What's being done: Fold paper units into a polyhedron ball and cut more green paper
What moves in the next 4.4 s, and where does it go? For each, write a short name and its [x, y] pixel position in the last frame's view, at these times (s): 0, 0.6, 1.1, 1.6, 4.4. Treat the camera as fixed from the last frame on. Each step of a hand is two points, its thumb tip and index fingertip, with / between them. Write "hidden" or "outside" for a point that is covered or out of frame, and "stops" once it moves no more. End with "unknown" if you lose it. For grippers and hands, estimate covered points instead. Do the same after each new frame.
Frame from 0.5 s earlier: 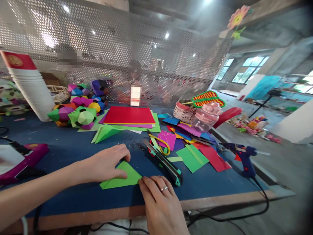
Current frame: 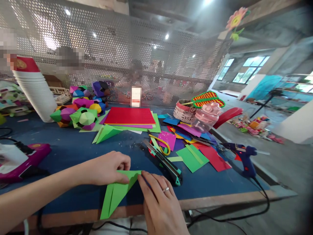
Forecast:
folded green paper triangle: [119, 190] [122, 178] [122, 180] [122, 177] [124, 176]
left hand: [131, 179]/[124, 174] [127, 169]/[122, 160] [114, 197]/[118, 193] [113, 186]/[113, 193] [106, 193]/[124, 193]
right hand: [145, 194]/[138, 177] [133, 190]/[127, 190] [135, 189]/[129, 193] [135, 182]/[134, 191] [160, 171]/[153, 162]

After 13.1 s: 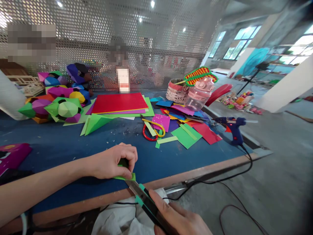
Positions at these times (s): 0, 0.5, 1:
folded green paper triangle: [122, 172] [122, 171] [111, 175]
left hand: [131, 178]/[127, 174] [130, 177]/[127, 175] [116, 177]/[125, 171]

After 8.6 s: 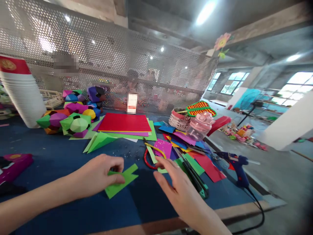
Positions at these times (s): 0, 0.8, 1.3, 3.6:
folded green paper triangle: [119, 181] [124, 161] [125, 155] hidden
thin green paper offcut: [131, 170] [149, 151] [156, 143] [166, 151]
left hand: [125, 179]/[113, 177] [130, 152]/[122, 159] [126, 150]/[124, 151] unknown
right hand: [158, 172]/[156, 157] [163, 143]/[163, 140] [160, 146]/[159, 148] [196, 155]/[192, 154]

